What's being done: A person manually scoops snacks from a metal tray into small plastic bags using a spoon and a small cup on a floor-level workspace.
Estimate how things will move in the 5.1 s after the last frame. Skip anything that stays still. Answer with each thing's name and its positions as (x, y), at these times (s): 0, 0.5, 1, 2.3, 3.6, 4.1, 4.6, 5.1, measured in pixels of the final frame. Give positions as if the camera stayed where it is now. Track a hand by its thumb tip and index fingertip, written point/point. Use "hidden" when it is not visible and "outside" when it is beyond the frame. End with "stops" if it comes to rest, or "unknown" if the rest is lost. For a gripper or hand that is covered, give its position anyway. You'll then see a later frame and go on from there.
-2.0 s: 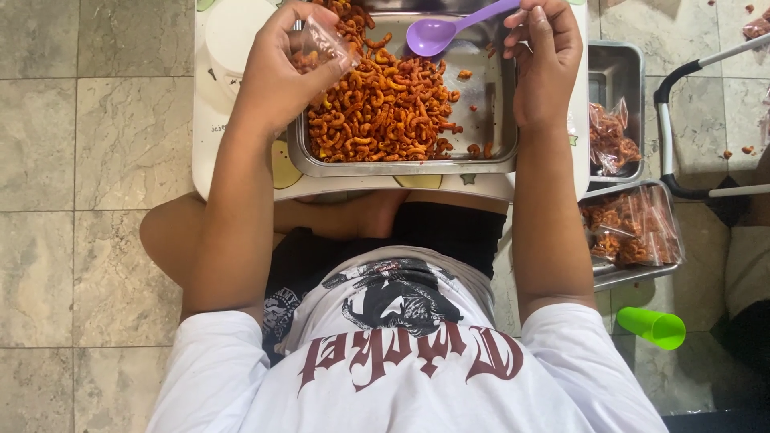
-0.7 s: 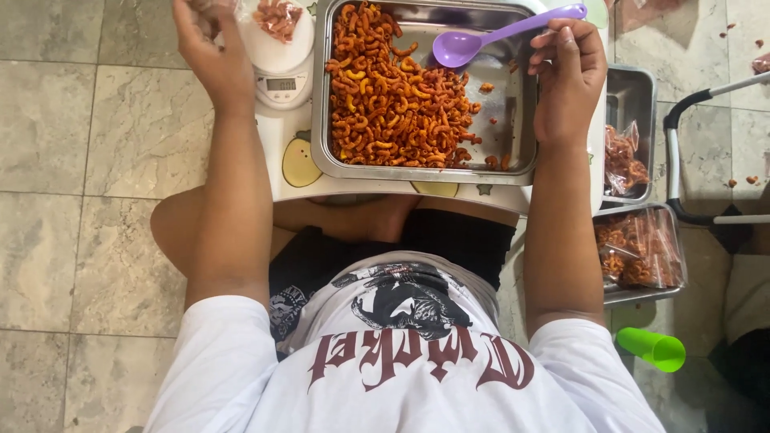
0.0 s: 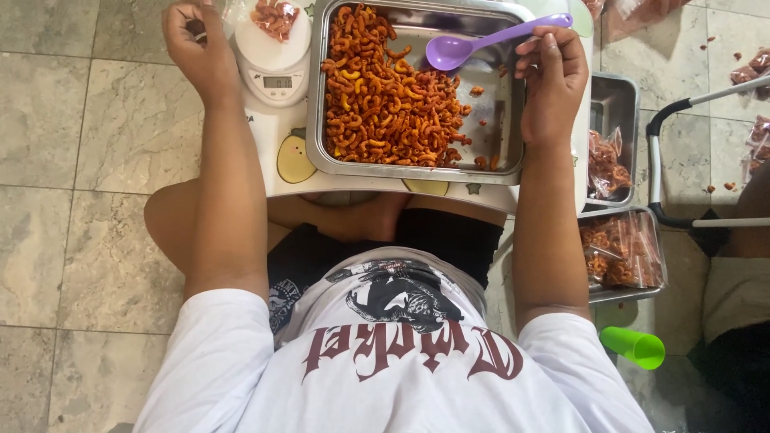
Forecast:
small clear zip bag: (271, 17) (271, 17) (271, 17) (269, 19) (464, 59) (454, 77) (451, 96) (454, 96)
left hand: (205, 7)/(207, 22) (205, 3)/(208, 7) (206, 3)/(211, 10) (236, 13)/(222, 2) (457, 80)/(455, 57) (453, 91)/(440, 86) (452, 90)/(444, 90) (458, 95)/(442, 93)
right hand: (549, 39)/(538, 34) (549, 41)/(538, 35) (549, 42)/(539, 37) (547, 40)/(538, 34) (464, 88)/(470, 75) (466, 79)/(468, 78) (459, 89)/(462, 89) (461, 92)/(460, 86)

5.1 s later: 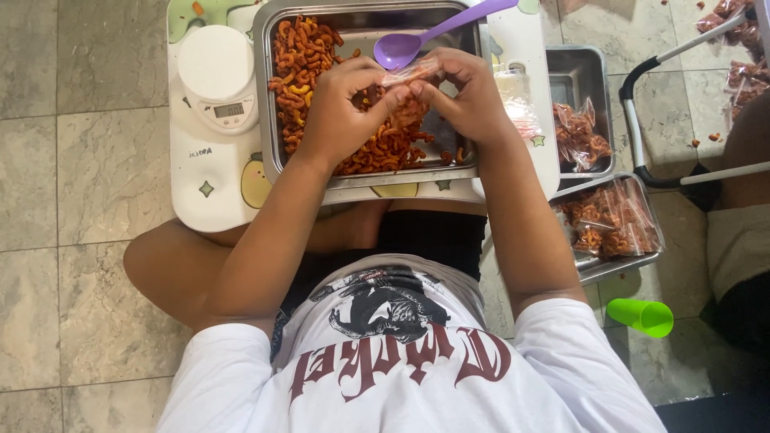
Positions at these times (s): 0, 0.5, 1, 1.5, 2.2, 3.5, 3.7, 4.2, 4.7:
small clear zip bag: (407, 94) (402, 92) (402, 100) (398, 101) (210, 59) stops
left hand: (405, 93)/(390, 93) (400, 102)/(393, 92) (405, 97)/(402, 88) (388, 85)/(392, 97) (185, 38)/(179, 37) (155, 48)/(163, 55) (160, 52)/(164, 56) stops
right hand: (412, 88)/(410, 82) (410, 91)/(409, 80) (414, 90)/(414, 90) (408, 84)/(408, 67) (438, 50)/(431, 39) (474, 29)/(457, 32) stops

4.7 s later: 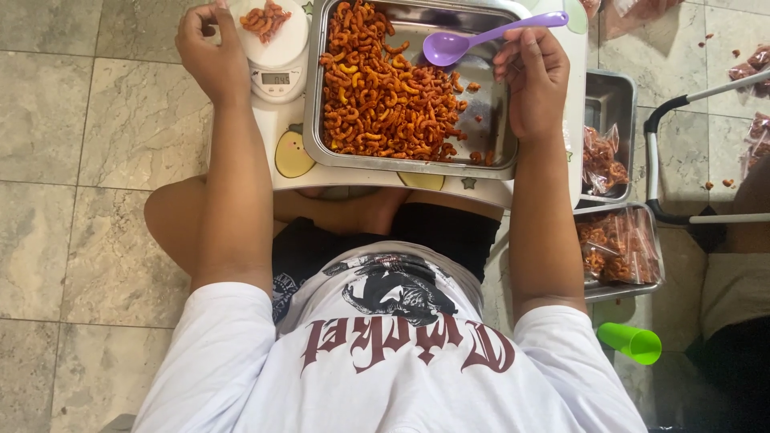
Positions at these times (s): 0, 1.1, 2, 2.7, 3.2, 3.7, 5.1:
left hand: (223, 11)/(225, 15) (224, 11)/(227, 19) (229, 8)/(232, 20) (223, 10)/(227, 14) (221, 8)/outside unknown
right hand: (528, 37)/(511, 38) (533, 35)/(513, 37) (527, 36)/(509, 36) (527, 36)/(509, 37) (534, 37)/(517, 38) (542, 31)/(527, 37) (516, 35)/(500, 40)

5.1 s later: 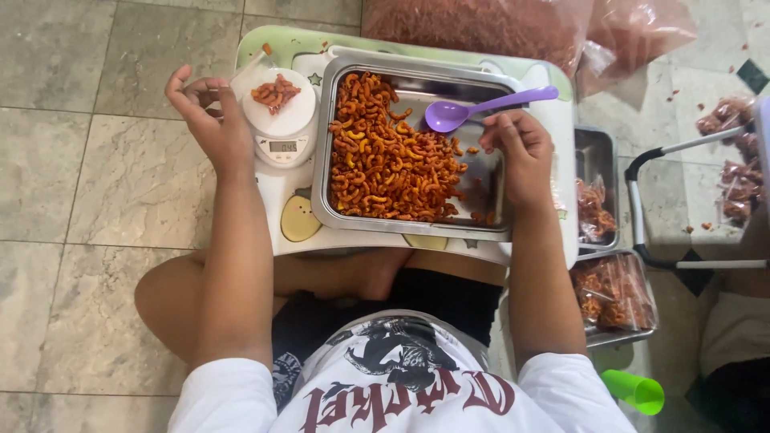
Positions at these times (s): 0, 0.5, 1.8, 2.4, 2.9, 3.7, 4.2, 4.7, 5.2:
small clear zip bag: (269, 89) (269, 85) (436, 173) (472, 133) hidden hidden (567, 166) stops
left hand: (223, 89)/(189, 64) (227, 76)/(211, 63) (427, 159)/(426, 155) (318, 105)/(311, 85) (272, 100)/(271, 95) (235, 101)/(238, 106) (237, 94)/(244, 96) (239, 92)/(241, 99) (255, 96)/(255, 112)
right hand: (502, 117)/(487, 120) (512, 125)/(496, 126) (454, 195)/(454, 142) (469, 159)/(471, 142) (580, 178)/(575, 170) (593, 190)/(595, 201) (615, 186)/(618, 182) (556, 196)/(559, 180) (518, 191)/(519, 187)

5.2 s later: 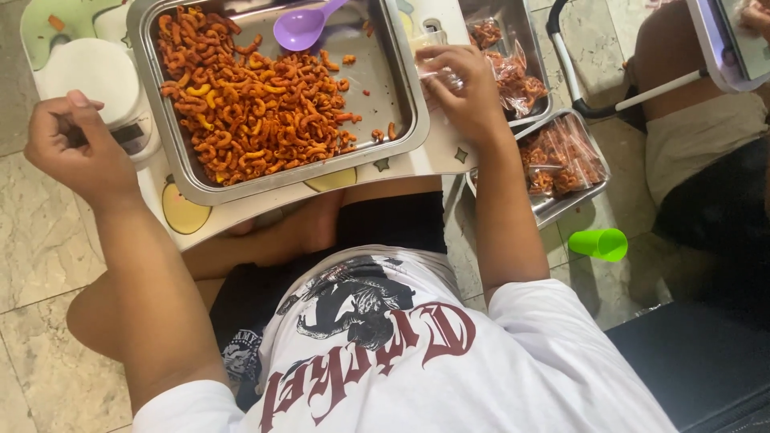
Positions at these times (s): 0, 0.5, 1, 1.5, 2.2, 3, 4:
right hand: (423, 77)/(422, 72) (453, 54)/(443, 49) (423, 94)/(412, 81) (420, 90)/(419, 81) (441, 68)/(438, 61) (444, 74)/(436, 66) (453, 55)/(447, 49)

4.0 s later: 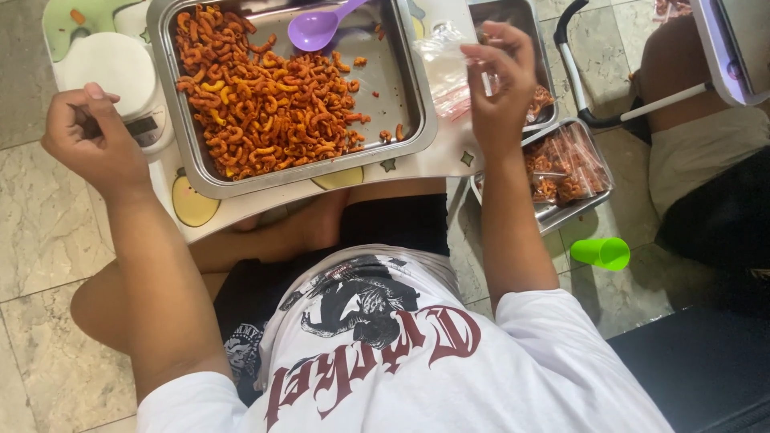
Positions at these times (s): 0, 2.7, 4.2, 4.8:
purple plastic spoon: (345, 10) hidden outside (294, 21)
small clear zip bag: (448, 66) (193, 66) (209, 57) (204, 58)
left hand: (94, 87)/(112, 104) (227, 78)/(170, 29) (233, 61)/(200, 24) (230, 62)/(197, 29)

